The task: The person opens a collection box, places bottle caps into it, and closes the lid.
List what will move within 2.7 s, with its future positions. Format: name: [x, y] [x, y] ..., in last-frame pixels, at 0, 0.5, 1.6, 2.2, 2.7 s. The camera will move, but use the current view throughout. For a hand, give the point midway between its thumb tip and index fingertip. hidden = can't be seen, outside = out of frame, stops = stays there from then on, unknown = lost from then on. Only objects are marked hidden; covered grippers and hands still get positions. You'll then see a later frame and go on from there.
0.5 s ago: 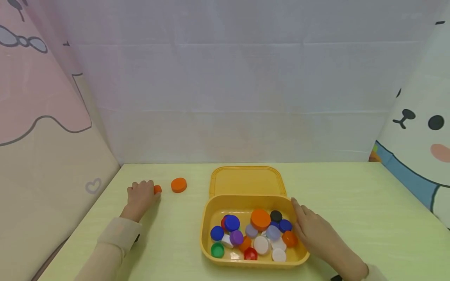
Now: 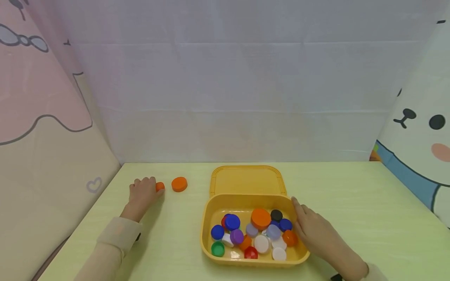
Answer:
small orange bottle cap: [160, 187] [178, 181] [238, 210] [242, 223] [242, 223]
left hand: [157, 190] [177, 186] [235, 215] [240, 225] [240, 224]

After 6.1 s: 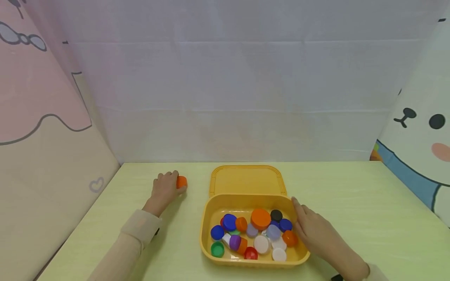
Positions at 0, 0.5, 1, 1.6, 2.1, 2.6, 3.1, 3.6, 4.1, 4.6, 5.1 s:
large orange bottle cap: [181, 183] [190, 179] [208, 183] [240, 215] [250, 232] stops
left hand: [179, 183] [191, 180] [209, 185] [241, 216] [252, 234] [252, 238] [246, 221] [224, 184] [211, 177] [207, 183] [207, 187]

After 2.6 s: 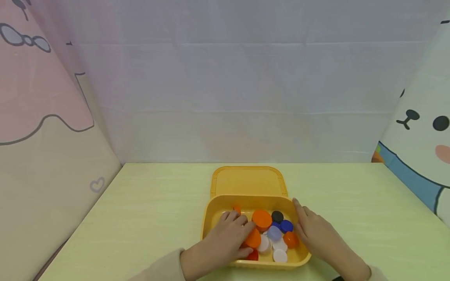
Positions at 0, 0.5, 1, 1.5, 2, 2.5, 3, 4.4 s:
left hand: [253, 239] [248, 222] [225, 184] [212, 177] [208, 183] [208, 187] [208, 186] [210, 176]

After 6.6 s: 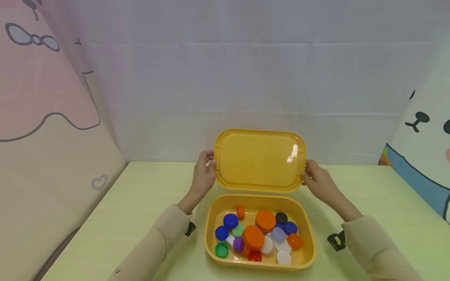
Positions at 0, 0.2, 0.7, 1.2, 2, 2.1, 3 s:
yellow box lid: [260, 160] [259, 162] [259, 172] [260, 197] [260, 228] stops
left hand: [215, 157] [213, 160] [211, 170] [209, 194] [209, 220] [209, 221] [220, 211]
right hand: [300, 168] [299, 171] [302, 182] [304, 200] [304, 224] [304, 225] [291, 212]

